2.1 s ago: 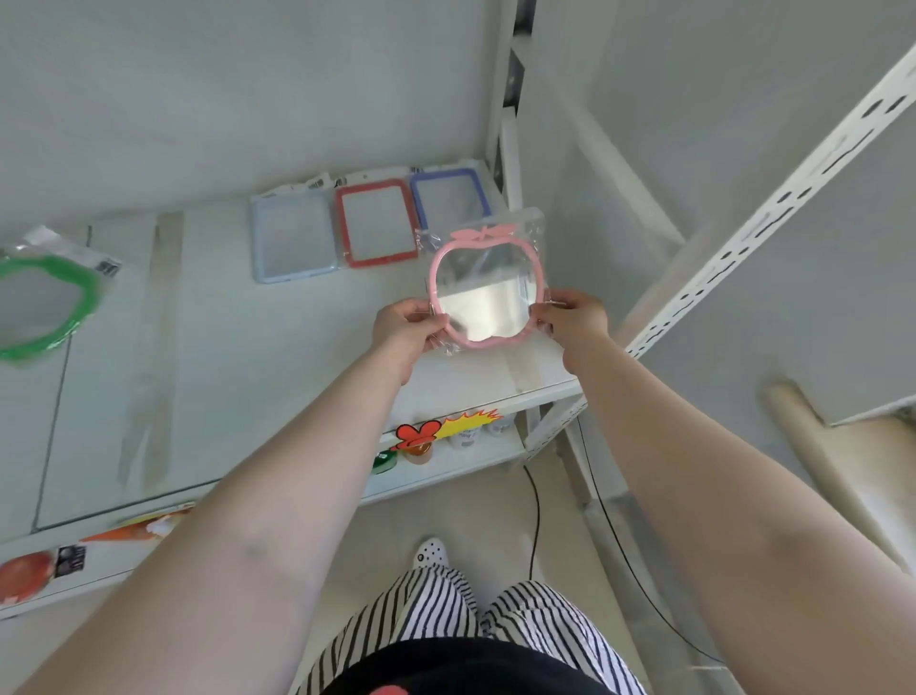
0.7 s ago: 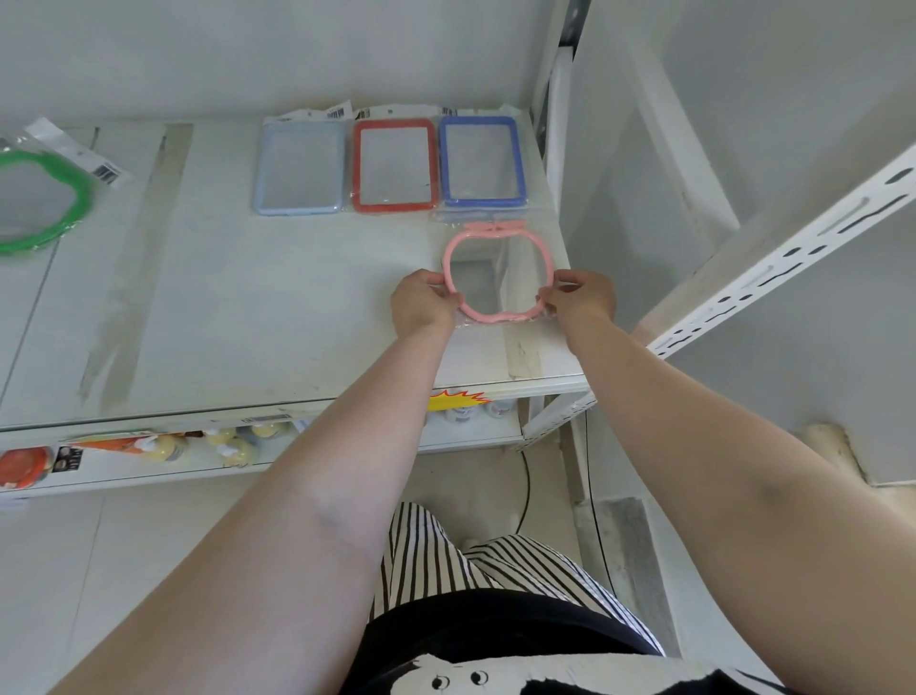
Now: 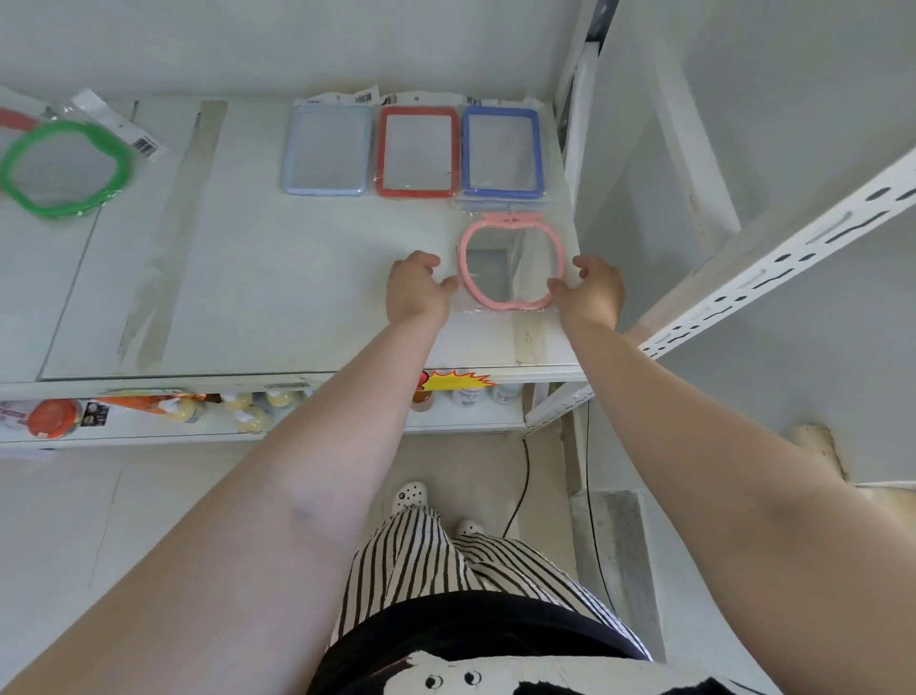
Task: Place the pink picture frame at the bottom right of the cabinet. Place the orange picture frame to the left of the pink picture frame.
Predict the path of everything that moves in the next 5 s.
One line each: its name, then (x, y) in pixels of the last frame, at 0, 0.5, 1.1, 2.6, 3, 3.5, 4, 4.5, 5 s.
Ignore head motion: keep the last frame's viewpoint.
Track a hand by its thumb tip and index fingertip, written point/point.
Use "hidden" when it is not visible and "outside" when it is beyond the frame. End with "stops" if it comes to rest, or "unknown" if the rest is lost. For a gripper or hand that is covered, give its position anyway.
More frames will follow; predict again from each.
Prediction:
orange apple-shaped frame: (14, 123) (14, 123) (14, 123) (14, 123) (25, 152) (3, 148) outside outside outside
left hand: (453, 274)/(436, 259) (229, 375)/(221, 327) outside outside outside outside outside outside outside
right hand: (554, 280)/(575, 261) (320, 353)/(318, 312) outside outside outside outside outside outside outside

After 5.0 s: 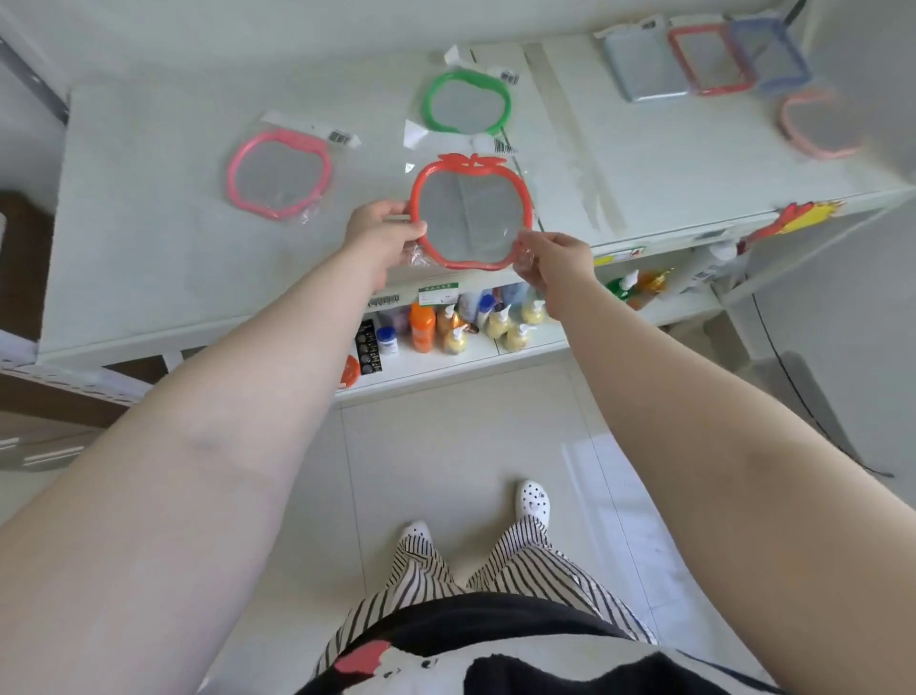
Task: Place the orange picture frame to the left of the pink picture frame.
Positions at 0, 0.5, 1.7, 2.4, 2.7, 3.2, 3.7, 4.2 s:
orange apple-shaped frame: (471, 214) (687, 211) (755, 128) (730, 150) (726, 153) (725, 153) (728, 151) (729, 140)
left hand: (425, 230)/(418, 208) (667, 226)/(654, 206) (753, 134)/(733, 126) (737, 152)/(718, 146) (735, 155)/(719, 145) (735, 149)/(718, 142) (731, 141)/(710, 133) (689, 178)/(664, 151)
right hand: (517, 239)/(524, 243) (757, 243)/(761, 246) (825, 134)/(836, 126) (807, 138)/(811, 139) (806, 139)/(808, 139) (803, 143)/(802, 131) (802, 135)/(803, 121) (739, 156)/(729, 136)

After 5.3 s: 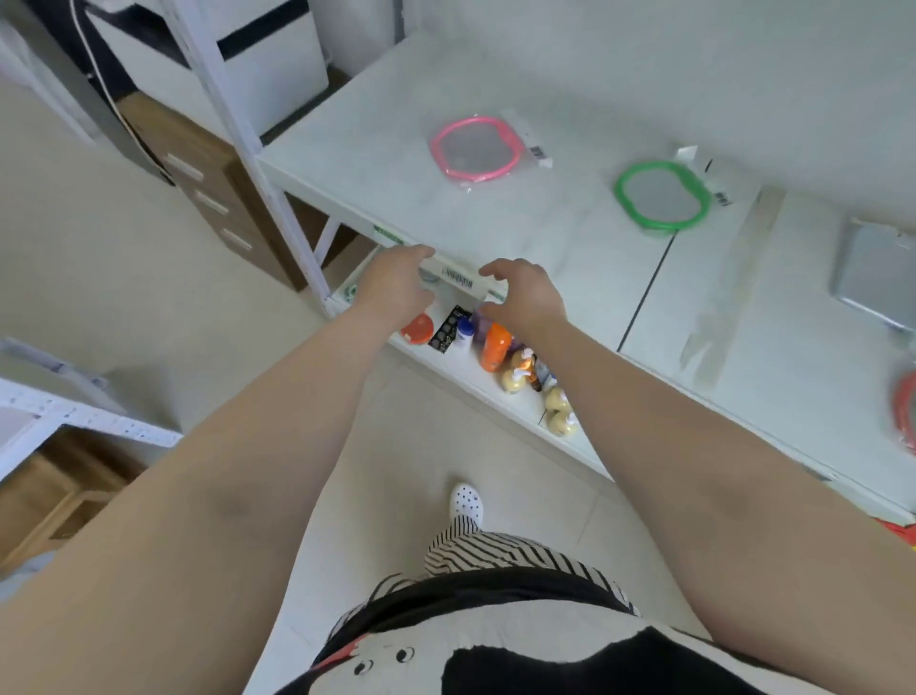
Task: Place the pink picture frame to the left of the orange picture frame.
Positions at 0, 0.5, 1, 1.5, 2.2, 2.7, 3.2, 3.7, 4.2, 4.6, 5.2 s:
hot pink apple-shaped frame: (477, 149) (477, 149) (477, 149) (477, 149) (475, 150) (464, 132) (426, 114) (350, 151) (382, 234) (527, 330) (704, 444)
left hand: (428, 287)/(429, 245) (388, 199)/(393, 165) (324, 166)/(339, 148) (378, 133)/(394, 116) (440, 133)/(454, 132) (431, 119)/(429, 114) (382, 103)/(390, 105) (303, 138)/(315, 140) (333, 218)/(351, 214) (472, 307)/(484, 297) (642, 409)/(645, 396)
right hand: (488, 302)/(482, 269) (451, 216)/(459, 189) (388, 206)/(406, 190) (440, 169)/(461, 162) (467, 172)/(477, 183) (461, 159)/(486, 160) (444, 132)/(451, 129) (367, 177)/(370, 175) (390, 271)/(398, 271) (546, 392)/(558, 386) (740, 529)/(753, 518)

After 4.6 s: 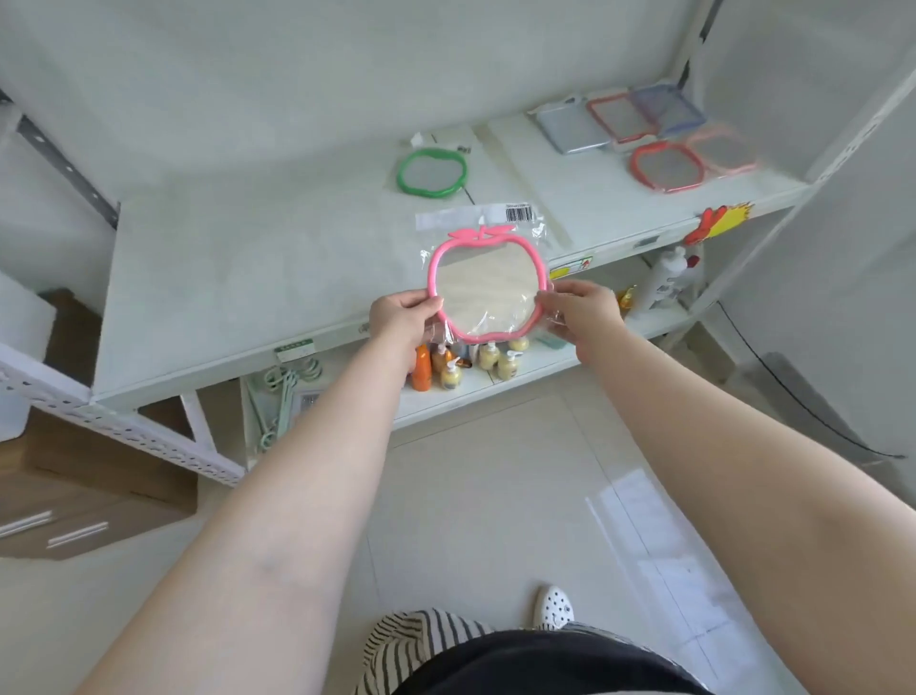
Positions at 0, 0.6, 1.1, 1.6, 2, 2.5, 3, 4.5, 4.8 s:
hot pink apple-shaped frame: (487, 285) (622, 252) (643, 203) (648, 183) (632, 176) (604, 174) (600, 180) stops
left hand: (444, 303)/(439, 295) (584, 263)/(575, 258) (609, 211)/(600, 210) (623, 194)/(612, 196) (613, 185)/(600, 188) (585, 183)/(576, 186) (580, 188)/(576, 183) (583, 191)/(557, 181) (562, 219)/(537, 198)
right hand: (538, 301)/(539, 293) (677, 269)/(676, 259) (691, 210)/(695, 208) (693, 187)/(696, 179) (669, 178)/(676, 172) (644, 173)/(643, 169) (642, 170)/(637, 169) (642, 178)/(640, 169) (611, 206)/(602, 189)

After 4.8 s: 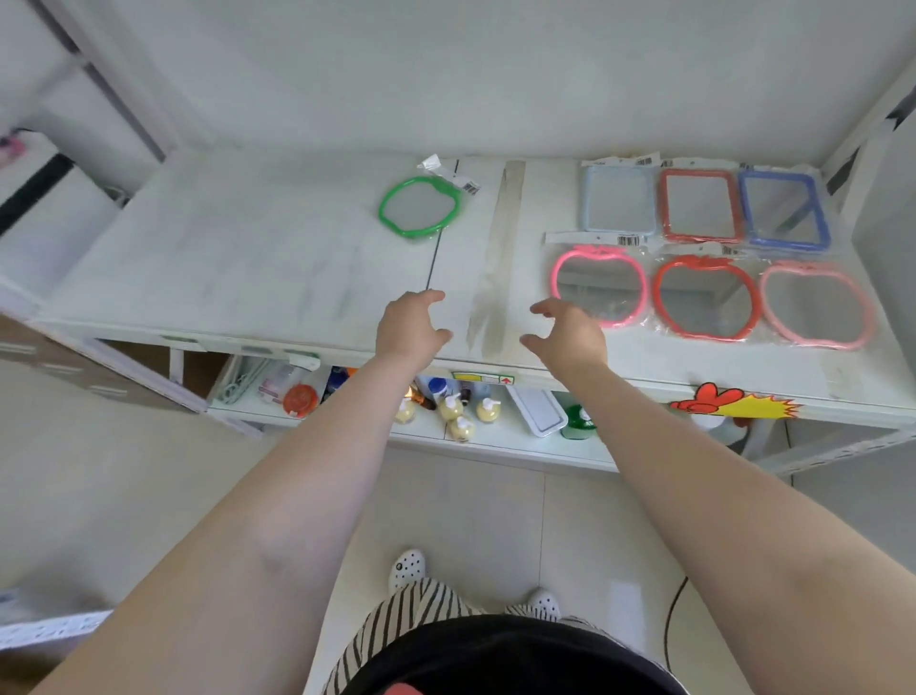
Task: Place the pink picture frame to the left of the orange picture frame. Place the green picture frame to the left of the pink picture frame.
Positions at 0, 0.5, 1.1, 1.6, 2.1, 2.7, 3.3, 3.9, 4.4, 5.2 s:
green apple-shaped frame: (419, 206) (419, 206) (419, 206) (419, 206) (419, 206) (409, 211) (364, 232) (294, 348) (354, 393) (472, 333)
left hand: (447, 329)/(438, 291) (287, 335)/(297, 292) (283, 272)/(300, 238) (310, 223)/(333, 198) (360, 217)/(368, 193) (368, 210)/(368, 213) (310, 237)/(317, 230) (225, 360)/(241, 345) (287, 408)/(302, 390) (418, 352)/(417, 335)
right hand: (526, 335)/(535, 307) (384, 333)/(394, 300) (371, 283)/(384, 255) (387, 246)/(406, 222) (408, 234)/(432, 220) (419, 229)/(440, 226) (379, 252)/(403, 247) (307, 384)/(322, 376) (370, 439)/(388, 424) (511, 367)/(524, 357)

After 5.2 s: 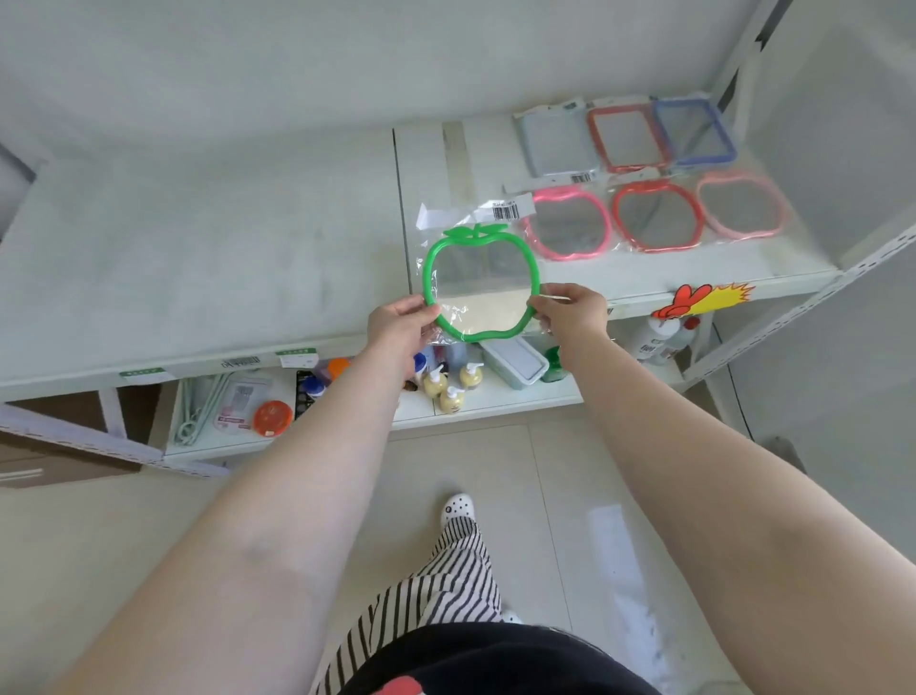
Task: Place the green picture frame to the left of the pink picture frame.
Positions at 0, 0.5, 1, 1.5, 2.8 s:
green apple-shaped frame: (481, 284) (463, 241) (478, 230) stops
left hand: (441, 310)/(429, 297) (430, 260)/(419, 256) (449, 249)/(436, 248) (448, 252)/(436, 246) (443, 250)/(431, 241)
right hand: (531, 303)/(539, 292) (506, 260)/(511, 248) (521, 246)/(524, 236) (520, 240)/(529, 235) (517, 243)/(530, 227)

